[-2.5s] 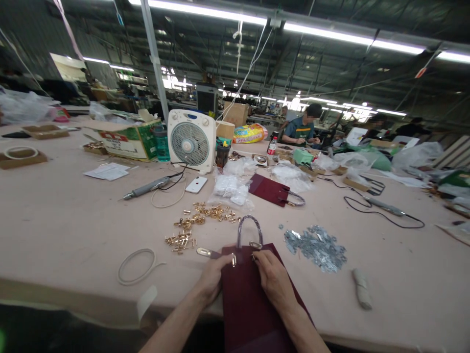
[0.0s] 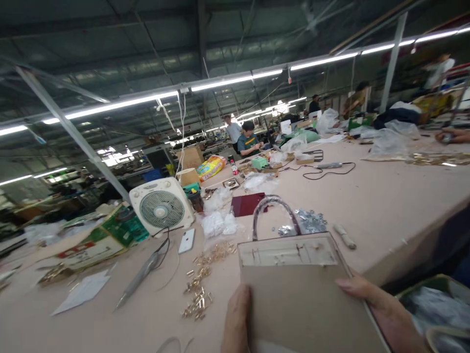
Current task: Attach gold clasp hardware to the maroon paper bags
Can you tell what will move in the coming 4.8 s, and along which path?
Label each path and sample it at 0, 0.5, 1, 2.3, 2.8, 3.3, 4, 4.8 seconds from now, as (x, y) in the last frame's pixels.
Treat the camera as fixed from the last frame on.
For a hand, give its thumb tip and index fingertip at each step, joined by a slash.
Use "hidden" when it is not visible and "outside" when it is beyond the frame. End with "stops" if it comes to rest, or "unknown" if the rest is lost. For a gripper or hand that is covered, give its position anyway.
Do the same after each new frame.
maroon bag panel with handle and beige lining: (301, 299) (290, 313) (288, 320) (289, 314) (289, 313) (291, 313) (288, 315) (294, 309)
left hand: (244, 282)/(247, 277) (241, 283)/(243, 273) (243, 281)/(241, 277) (255, 274)/(256, 263) (265, 267)/(267, 264) (263, 267)/(266, 269) (264, 268)/(267, 270) (267, 266)/(269, 268)
right hand: (334, 282)/(307, 262) (306, 270)/(295, 256) (301, 275)/(295, 261) (294, 262)/(294, 263) (294, 262)/(295, 263) (294, 262)/(294, 265) (273, 273)/(270, 271) (274, 271)/(273, 273)

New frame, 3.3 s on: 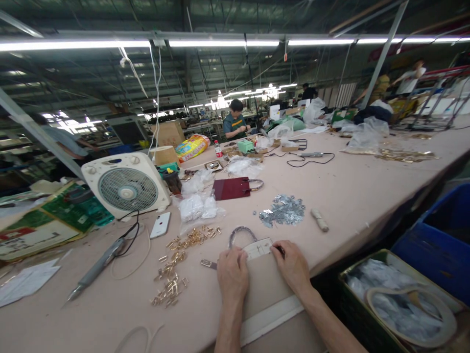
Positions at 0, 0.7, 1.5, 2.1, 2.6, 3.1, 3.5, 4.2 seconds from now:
maroon bag panel with handle and beige lining: (267, 298) (265, 300) (272, 295) (273, 281) (272, 276) (267, 297) (264, 297) (263, 297)
round silver backing washer: hidden hidden hidden hidden hidden (281, 219) (246, 252) (244, 254)
left hand: (242, 254)/(245, 255) (243, 255)/(246, 257) (247, 252)/(248, 254) (250, 253)/(249, 254) (249, 252)/(248, 253) (244, 255)/(247, 253) (252, 261)/(247, 249) (251, 261)/(245, 249)
right hand: (274, 248)/(274, 250) (253, 260)/(250, 257) (254, 258)/(252, 260) (264, 255)/(258, 251) (284, 221)/(285, 219) (281, 221)/(280, 220) (250, 251)/(247, 255) (247, 255)/(245, 256)

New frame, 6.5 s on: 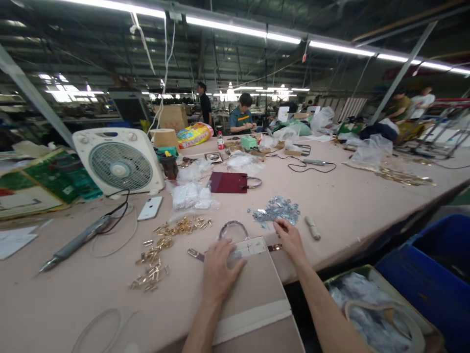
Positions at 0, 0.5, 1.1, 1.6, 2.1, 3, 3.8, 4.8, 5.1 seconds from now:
maroon bag panel with handle and beige lining: (251, 299) (248, 302) (245, 302) (246, 298) (248, 304) (244, 288) (241, 291) (241, 304) (241, 303)
oblong silver backing plate: (276, 224) (275, 232) (270, 238) (266, 241) (261, 248) stops
left hand: (240, 260)/(237, 249) (261, 258)/(257, 248) (261, 255)/(258, 251) (260, 250)/(257, 251) (265, 258)/(258, 248) (263, 255)/(260, 245) (263, 258)/(259, 245) (213, 272)/(213, 264) (213, 269)/(214, 263)
right hand: (274, 223)/(273, 226) (275, 237)/(274, 233) (271, 240)/(269, 239) (267, 243)/(265, 242) (261, 248)/(258, 248) (273, 236)/(270, 234) (270, 225)/(269, 225) (267, 229)/(267, 226) (267, 228)/(267, 224)

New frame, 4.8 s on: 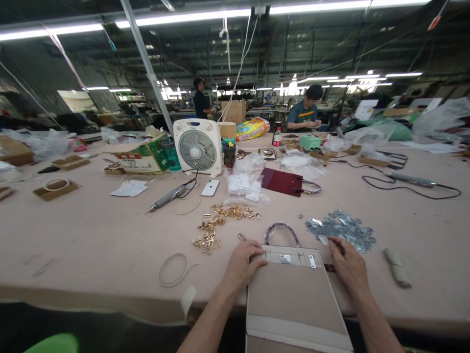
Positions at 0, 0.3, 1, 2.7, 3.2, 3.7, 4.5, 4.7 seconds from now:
beige wrapped pressing tool: (397, 268) (397, 268) (397, 268) (397, 268) (397, 268) (397, 268) (374, 262) (342, 258)
oblong silver backing plate: (328, 239) (329, 238) (263, 249) (265, 252) (280, 253) stops
right hand: (330, 243)/(329, 240) (330, 242)/(330, 238) (267, 248)/(264, 250) (265, 253)/(263, 249) (309, 289)/(301, 285) (404, 259)/(418, 256) (406, 246)/(382, 247) (362, 239)/(355, 242)

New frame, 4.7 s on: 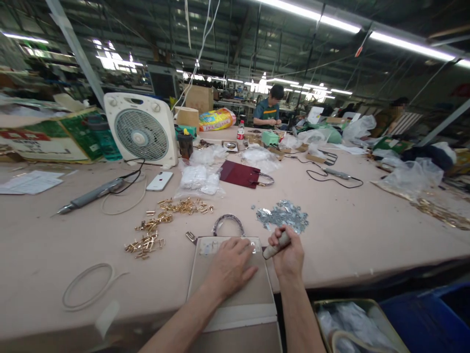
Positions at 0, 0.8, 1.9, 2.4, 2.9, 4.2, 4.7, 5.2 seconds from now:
maroon bag panel with handle and beige lining: (232, 294) (227, 288) (227, 291) (228, 291) (228, 293) (223, 296) stops
beige wrapped pressing tool: (277, 245) (262, 247) (256, 236) (255, 241) (256, 242) (246, 250) (244, 252) (239, 249)
left hand: (256, 270)/(257, 251) (253, 265)/(253, 247) (256, 267)/(248, 242) (255, 267)/(248, 241) (253, 266)/(247, 240) (224, 253)/(229, 245) (223, 253)/(228, 246) (222, 252)/(225, 247)
right hand: (287, 228)/(283, 231) (265, 236)/(259, 251) (253, 212)/(252, 225) (259, 219)/(256, 235) (256, 222)/(254, 239) (256, 237)/(244, 250) (252, 240)/(239, 251) (241, 235)/(231, 249)

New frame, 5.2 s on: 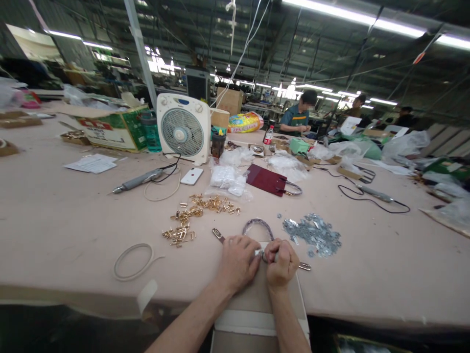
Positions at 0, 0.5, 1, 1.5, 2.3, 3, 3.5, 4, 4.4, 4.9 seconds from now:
beige wrapped pressing tool: (273, 257) (277, 259) (270, 250) (266, 247) (266, 251) (267, 245) (268, 241) (265, 240) (266, 243) (272, 241)
right hand: (284, 244)/(272, 256) (292, 246)/(279, 256) (280, 234)/(270, 246) (271, 224)/(265, 238) (271, 228)/(265, 242) (276, 226)/(269, 238) (277, 223)/(270, 235) (272, 219)/(266, 231) (274, 224)/(268, 238) (277, 225)/(270, 240)

